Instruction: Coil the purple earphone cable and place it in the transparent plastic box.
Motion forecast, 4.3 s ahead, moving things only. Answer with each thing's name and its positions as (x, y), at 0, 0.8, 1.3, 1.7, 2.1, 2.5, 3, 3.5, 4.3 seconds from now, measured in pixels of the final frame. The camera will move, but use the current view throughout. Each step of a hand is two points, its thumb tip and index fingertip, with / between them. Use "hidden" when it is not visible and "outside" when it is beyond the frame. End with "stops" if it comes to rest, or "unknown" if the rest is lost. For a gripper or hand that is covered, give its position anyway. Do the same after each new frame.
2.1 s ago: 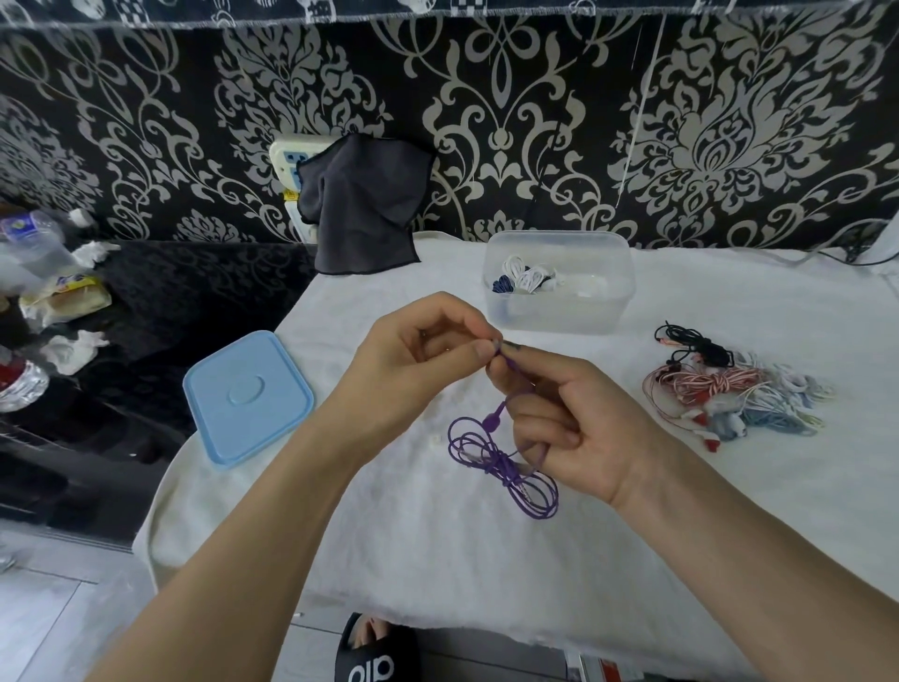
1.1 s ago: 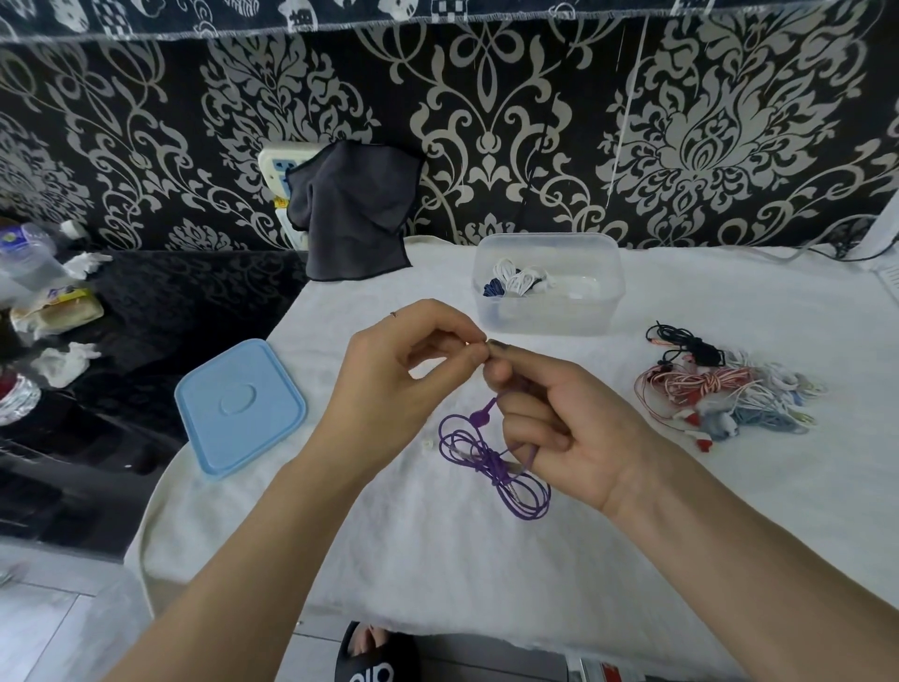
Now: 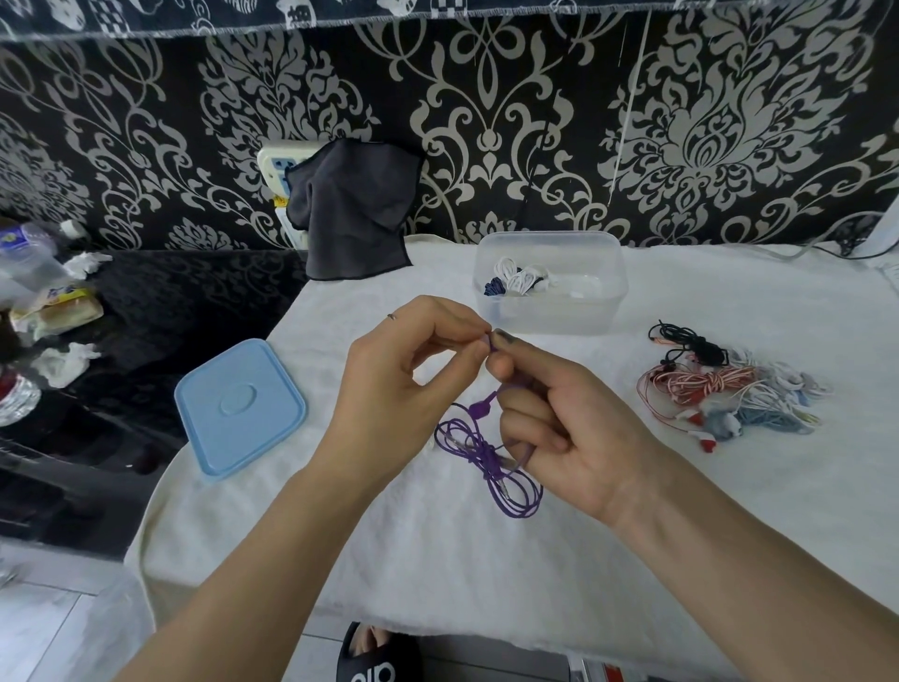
purple earphones: (487, 457) (480, 462) (499, 458) (496, 442) (524, 445) (540, 453) (534, 456) (531, 466) (527, 466)
left hand: (476, 348)/(482, 341) (467, 343)/(453, 354) (423, 320)/(457, 328) (480, 389)/(492, 393) (453, 346)/(457, 367) (395, 363)/(410, 372) (411, 396)/(408, 388) (402, 417)/(397, 409) (407, 395)/(407, 399)
right hand: (492, 339)/(492, 353) (483, 344)/(475, 361) (495, 337)/(478, 341) (513, 334)/(500, 312) (485, 372)/(475, 364) (469, 370)/(468, 373) (505, 378)/(467, 378) (511, 396)/(463, 378) (483, 387)/(471, 391)

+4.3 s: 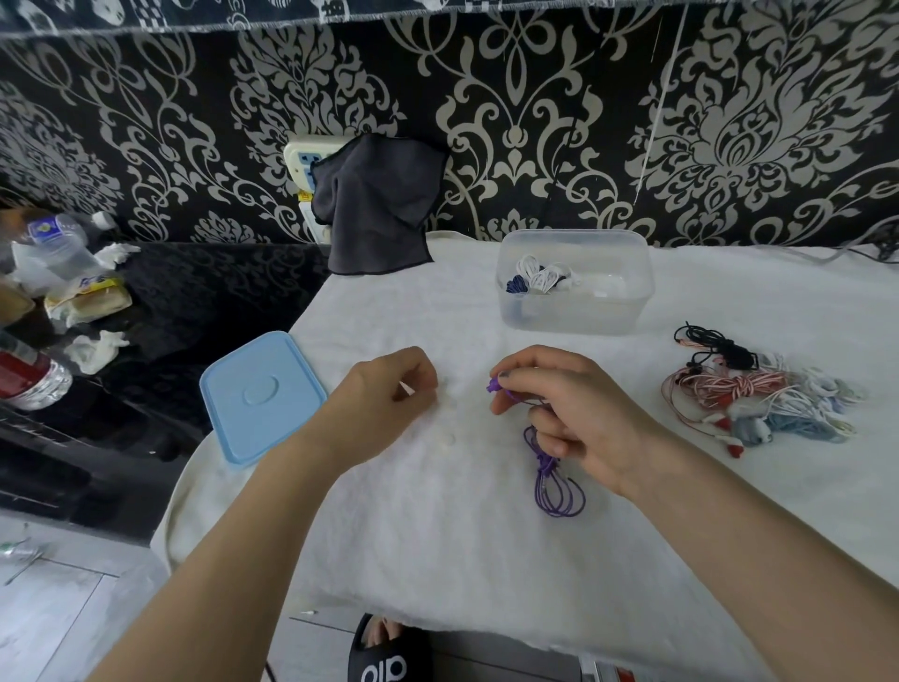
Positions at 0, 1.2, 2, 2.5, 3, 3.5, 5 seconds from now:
purple earphones: (549, 465) (541, 459) (545, 459) (536, 463) (513, 462) (519, 456) (528, 464)
translucent ear tip: (438, 392) (480, 376) (484, 368) (487, 362) (496, 349) (512, 339) (520, 332)
left hand: (428, 390)/(429, 395) (479, 384)/(481, 374) (486, 377)/(483, 366) (487, 375)/(482, 365) (494, 358)/(498, 355) (506, 346)/(505, 332) (509, 344)/(512, 334)
right hand: (506, 385)/(494, 388) (504, 367)/(492, 366) (508, 365)/(498, 373) (508, 360)/(493, 370) (510, 351)/(498, 353) (521, 343)/(515, 343) (526, 336)/(515, 340)

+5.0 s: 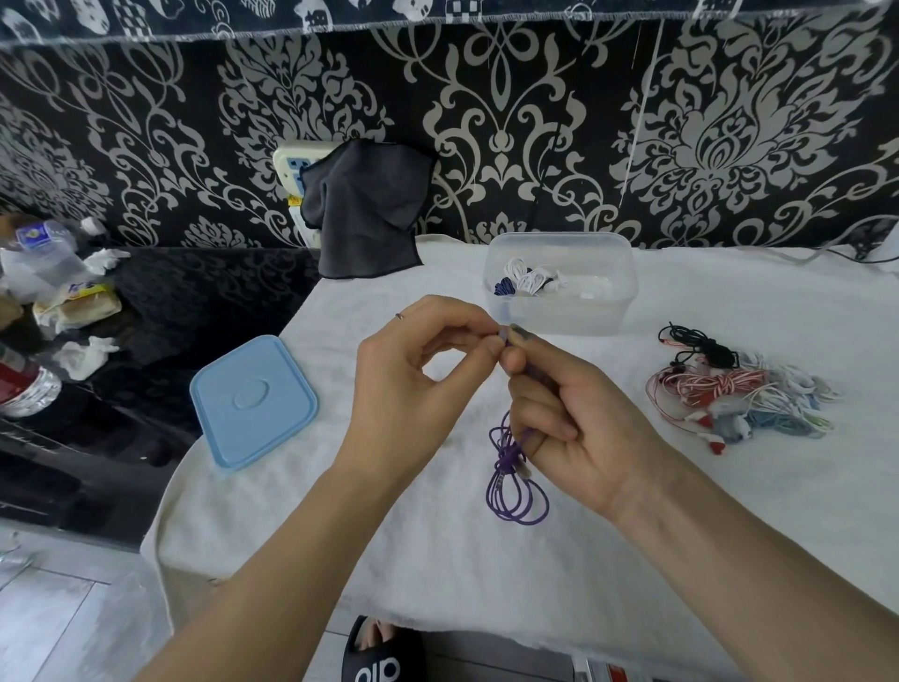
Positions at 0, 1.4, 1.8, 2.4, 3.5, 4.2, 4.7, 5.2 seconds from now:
purple earphones: (511, 463) (515, 468) (520, 466) (530, 459) (530, 441) (536, 293) (535, 257) (507, 287)
left hand: (492, 345)/(494, 336) (490, 351)/(491, 342) (483, 349)/(491, 346) (481, 329)/(495, 330) (501, 417)/(513, 419) (479, 273)/(492, 251) (490, 262)/(496, 285) (487, 258)/(504, 289)
right hand: (508, 337)/(497, 342) (512, 331)/(505, 345) (504, 335)/(511, 356) (511, 332)/(505, 347) (533, 433)/(503, 390) (538, 293)/(530, 291) (532, 265)/(537, 265) (507, 276)/(521, 269)

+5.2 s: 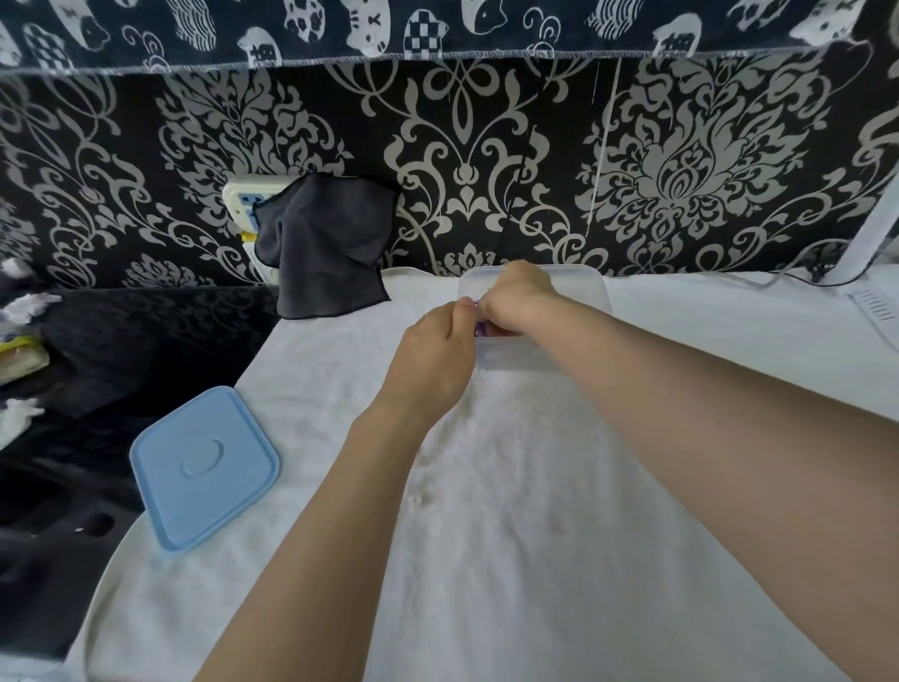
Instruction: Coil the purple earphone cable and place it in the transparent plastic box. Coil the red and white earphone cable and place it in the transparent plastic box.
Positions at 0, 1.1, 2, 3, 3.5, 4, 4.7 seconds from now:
purple earphones: (482, 328) hidden (488, 311) stops
red and white earphones: (711, 458) (711, 458) (680, 459) (611, 503) (489, 477) (529, 560) (539, 642)
left hand: (459, 300)/(479, 332) (461, 307)/(487, 315) (537, 432)/(515, 408) (560, 447)/(549, 421) (482, 429)/(487, 434) (513, 525)/(513, 525) (363, 476)/(376, 469)
right hand: (480, 312)/(494, 304) (477, 309)/(473, 331) (659, 411)/(650, 400) (557, 395)/(546, 373) (534, 389)/(513, 422) (559, 361)/(531, 377) (490, 450)/(489, 432)

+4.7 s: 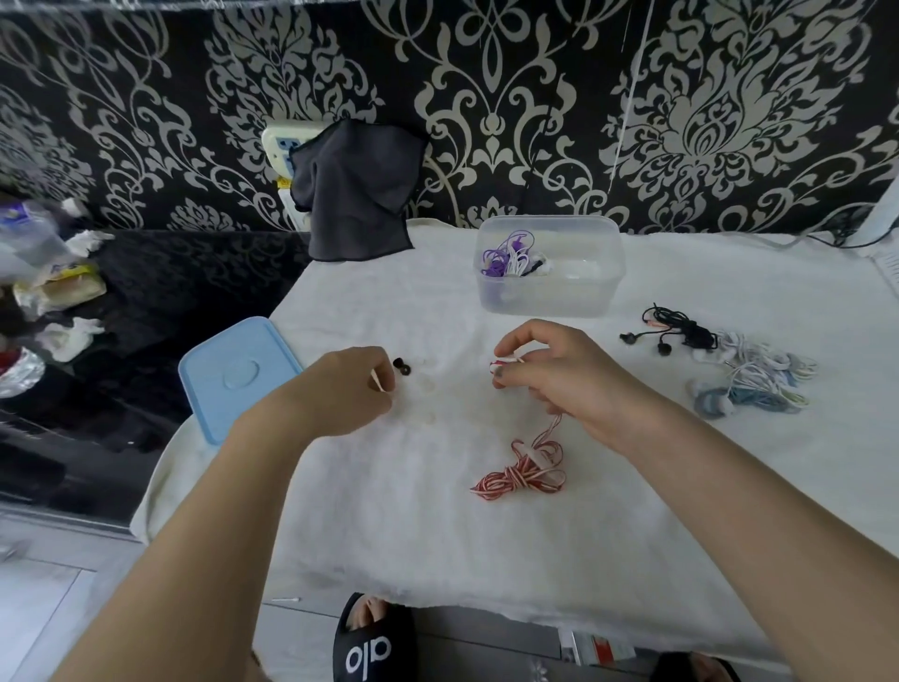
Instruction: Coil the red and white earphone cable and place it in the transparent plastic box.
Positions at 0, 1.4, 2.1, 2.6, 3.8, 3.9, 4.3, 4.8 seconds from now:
red and white earphones: (523, 472) (519, 471) (518, 469) (518, 465) (514, 459) (512, 457) (510, 450) (508, 450)
translucent ear tip: hidden (461, 396) (461, 383) (462, 373) (461, 356) stops
left hand: (382, 392)/(394, 388) (463, 400)/(459, 393) (463, 374)/(457, 374) (464, 381)/(460, 372) (457, 359)/(466, 359) (452, 360)/(463, 357) (453, 361)/(454, 357) (453, 357)/(452, 358)
right hand: (498, 372)/(498, 358) (488, 381)/(462, 386) (483, 369)/(459, 363) (479, 367)/(469, 358) (476, 367)/(469, 357) (476, 364)/(466, 355) stops

